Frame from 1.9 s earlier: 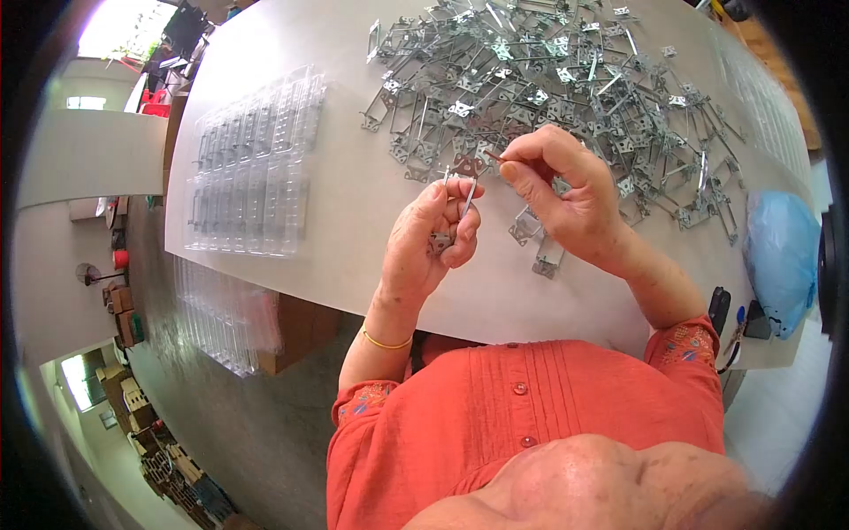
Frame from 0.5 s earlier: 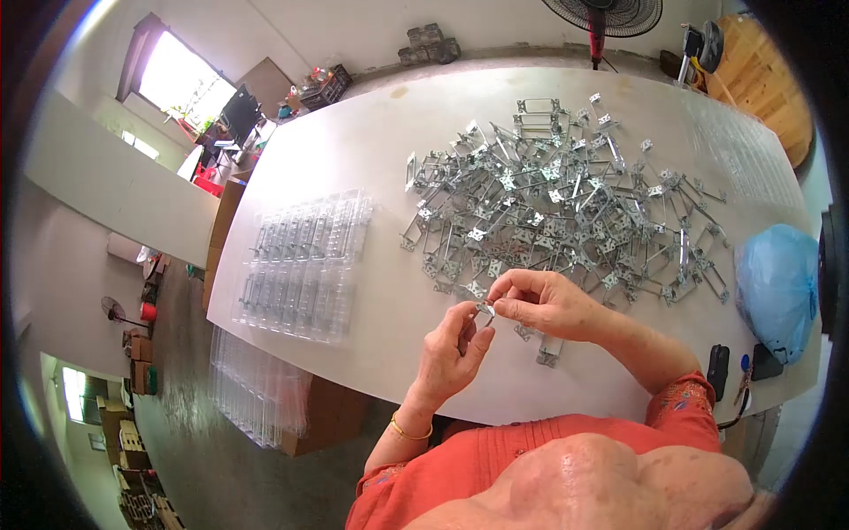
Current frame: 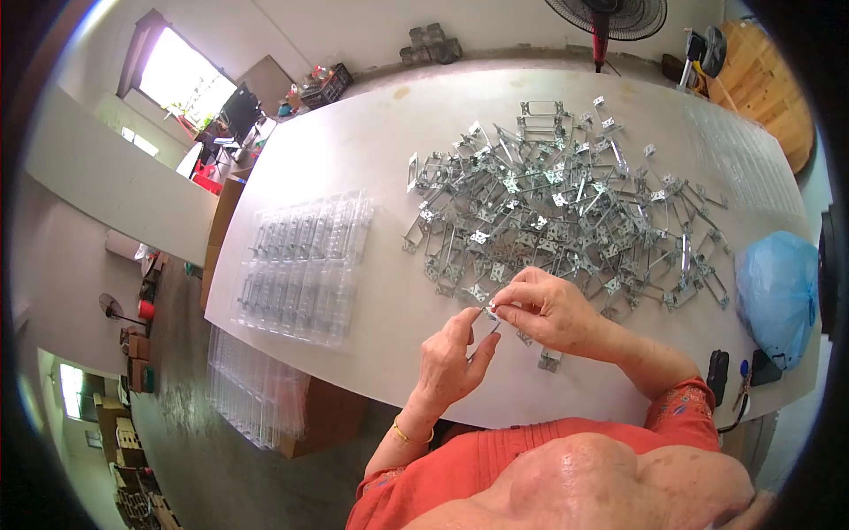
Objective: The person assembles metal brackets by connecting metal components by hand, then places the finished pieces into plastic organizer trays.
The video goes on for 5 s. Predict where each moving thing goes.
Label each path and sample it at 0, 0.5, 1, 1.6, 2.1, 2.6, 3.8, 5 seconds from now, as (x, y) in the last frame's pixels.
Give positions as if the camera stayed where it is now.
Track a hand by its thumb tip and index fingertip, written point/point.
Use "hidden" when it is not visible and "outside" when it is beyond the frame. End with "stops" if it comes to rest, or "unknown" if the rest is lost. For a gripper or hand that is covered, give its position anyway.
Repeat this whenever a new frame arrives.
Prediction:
metal bracket with two rails: (483, 331) (505, 333) (464, 322) (483, 322) (503, 344) (472, 323) (449, 315) (477, 313)
thin metal pin: (487, 307) (488, 302) (490, 297) (492, 304) (496, 302) (500, 300) (487, 306) (499, 284)
left hand: (491, 336)/(477, 310) (503, 344)/(496, 322) (444, 312)/(475, 310) (476, 333)/(487, 320) (503, 357)/(500, 341) (454, 312)/(485, 315) (446, 330)/(451, 288) (460, 312)/(479, 327)
right hand: (503, 314)/(499, 305) (513, 288)/(513, 283) (505, 305)/(498, 299) (503, 304)/(491, 307) (504, 317)/(510, 318) (510, 303)/(513, 289) (498, 303)/(494, 324) (512, 291)/(510, 290)

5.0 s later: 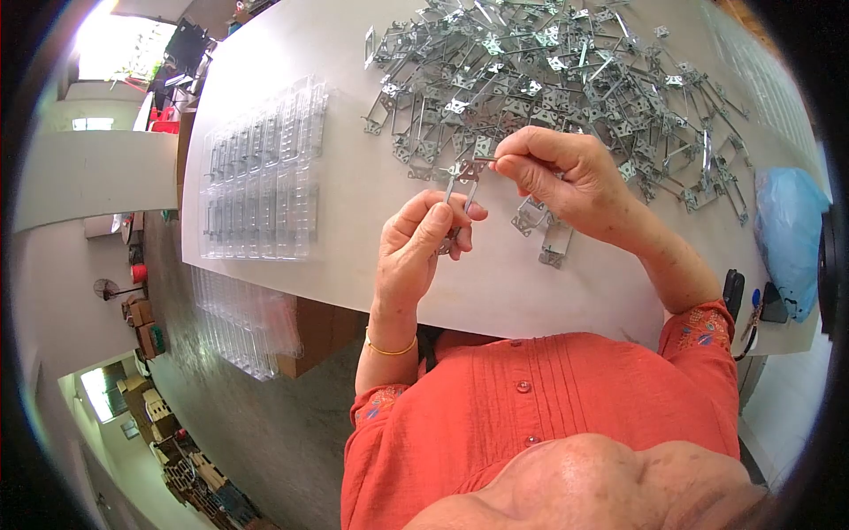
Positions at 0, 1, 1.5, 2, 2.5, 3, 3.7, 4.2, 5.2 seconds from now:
metal bracket with two rails: (458, 200) (479, 211) (497, 221) (451, 211) (463, 212) (486, 223) (454, 207) (462, 206) (471, 223)
thin metal pin: (484, 160) (482, 180) (492, 154) (479, 178) (480, 182) (488, 191) (480, 169) (478, 184) (476, 203)
left hand: (434, 202)/(462, 219) (479, 229)/(482, 228) (490, 244)/(488, 238) (423, 214)/(454, 229) (457, 232)/(469, 238) (481, 247)/(482, 250) (433, 211)/(459, 223) (455, 219)/(473, 224) (454, 218)/(480, 223)
right hand: (503, 169)/(501, 168) (496, 190)/(483, 189) (501, 165)/(496, 161) (497, 185)/(493, 187) (498, 184)/(487, 188) (497, 185)/(492, 203) (503, 163)/(490, 169) (495, 192)/(490, 193) (496, 204)/(497, 202)

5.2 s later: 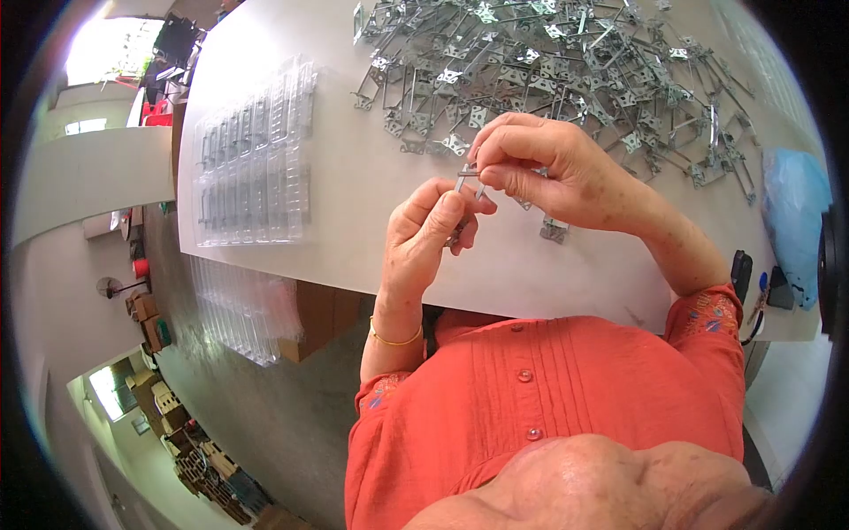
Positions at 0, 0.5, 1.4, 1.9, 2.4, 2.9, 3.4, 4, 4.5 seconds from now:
metal bracket with two rails: (466, 196) (450, 170) (443, 203) (446, 192) (460, 195) (477, 197) (437, 203) (455, 198) (478, 217)
thin metal pin: (470, 174) (483, 122) (461, 175) (464, 181) (461, 182) (462, 176) (463, 170) (464, 176) (475, 179)
left hand: (447, 191)/(476, 196) (423, 227)/(430, 149) (421, 200)/(468, 173) (431, 197)/(464, 176) (483, 208)/(476, 190) (482, 203)/(493, 200) (403, 185)/(468, 182) (454, 205)/(470, 184) (498, 224)/(491, 201)
right hand: (491, 175)/(492, 173) (496, 129)/(489, 138) (481, 188)/(477, 190) (486, 190)/(486, 185) (484, 193)/(471, 187) (497, 144)/(497, 150) (485, 177)/(481, 182) (481, 176)/(475, 182) (485, 187)/(494, 193)

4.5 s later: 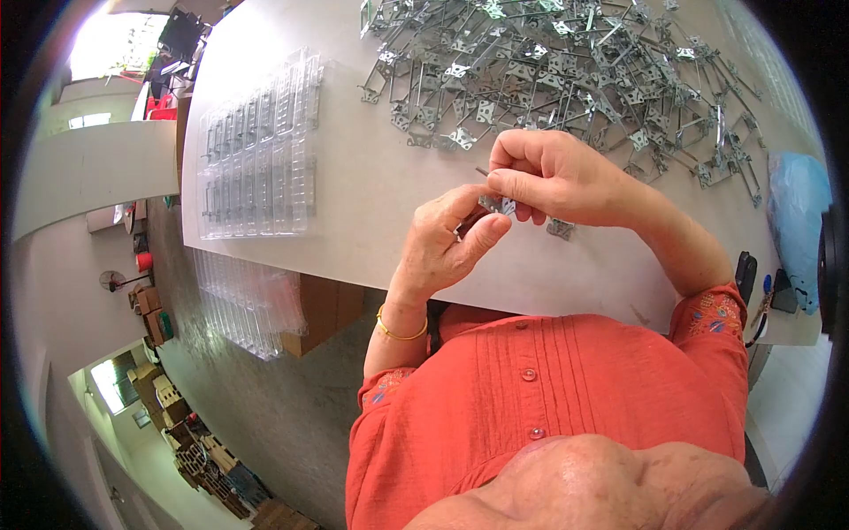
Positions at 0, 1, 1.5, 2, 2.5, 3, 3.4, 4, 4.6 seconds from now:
metal bracket with two rails: (486, 211) (463, 184) (476, 198) (464, 199) (423, 198) (239, 164) (251, 126) (266, 117) (250, 120)
thin metal pin: (483, 172) (481, 174) (477, 156) (470, 167) (422, 189) (408, 295) stops
left hand: (506, 218)/(498, 195) (479, 193)/(474, 173) (499, 214)/(478, 169) (475, 209)/(441, 171) (414, 198)/(406, 195) (231, 165)/(234, 160) (243, 128)/(248, 125) (261, 123)/(262, 120) (237, 111)/(235, 125)
right hand: (493, 180)/(502, 187) (492, 188)/(499, 200) (493, 168)/(490, 167) (483, 178)/(479, 169) (447, 198)/(430, 188) (422, 297)/(417, 290) stops

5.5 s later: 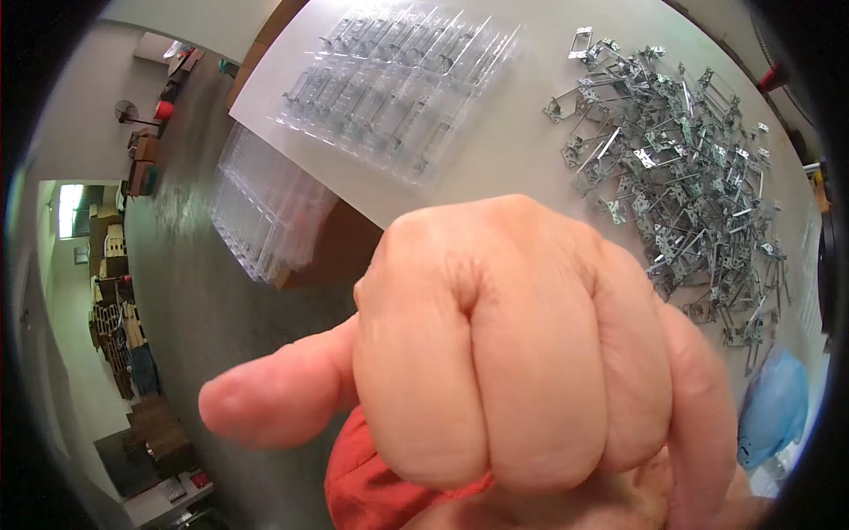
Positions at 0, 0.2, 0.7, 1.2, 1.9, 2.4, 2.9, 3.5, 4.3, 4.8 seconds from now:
left hand: (361, 385)/(421, 405) (471, 319)/(462, 380) (501, 279)/(488, 371) (505, 224)/(502, 360) (493, 193)/(517, 360) (469, 171)/(520, 357) (444, 136)/(529, 341) (377, 42)/(529, 254) outside/(607, 123) (683, 209)/(673, 204)
right hand: (519, 320)/(519, 310) (518, 317)/(518, 307) (526, 319)/(521, 308) (527, 322)/(526, 311) (524, 321)/(518, 304) (526, 320)/(520, 307) (524, 318)/(518, 304) (525, 322)/(521, 309) (523, 327)/(530, 321) (527, 341)/(533, 331)

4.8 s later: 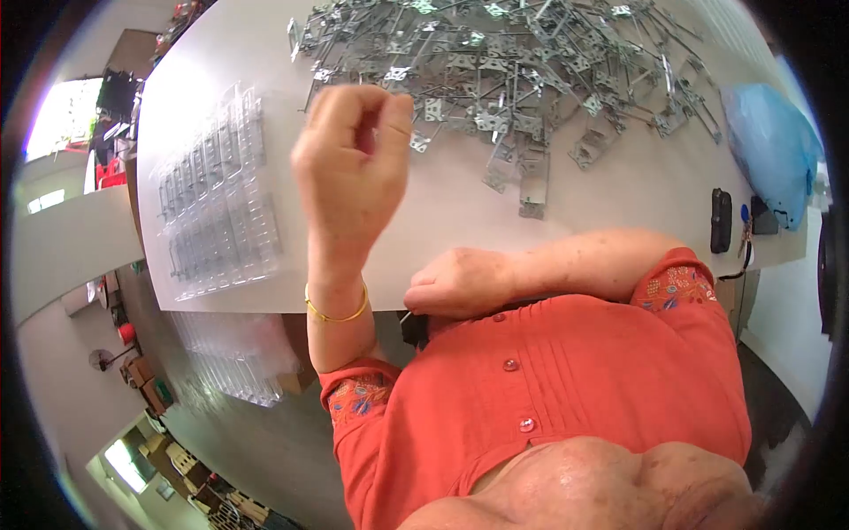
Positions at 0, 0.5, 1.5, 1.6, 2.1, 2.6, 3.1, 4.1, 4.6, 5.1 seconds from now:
thin metal pin: (406, 315) (409, 321) (407, 318) (409, 318) (409, 317) (408, 317) (405, 316) (409, 97) (396, 93) (412, 102)
metal bracket with two rails: hidden hidden hidden (400, 72) (401, 78) (377, 111) (347, 94) (366, 142) (388, 128) (412, 133)
left hand: (400, 99)/(387, 107) (489, 124)/(475, 117) (409, 61)/(397, 66) (417, 60)/(404, 64) (417, 63)/(409, 66) (379, 68)/(383, 71) (334, 110)/(349, 82) (348, 116)/(374, 125) (372, 123)/(394, 135) (412, 142)/(411, 139)
right hand: (431, 316)/(431, 303) (433, 321)/(429, 306) (433, 326)/(424, 304) (431, 316)/(427, 305) (427, 317)/(420, 306) (426, 317)/(422, 306) (426, 316)/(429, 304) (425, 97)/(418, 89) (422, 99)/(421, 89) (420, 111)/(410, 93)

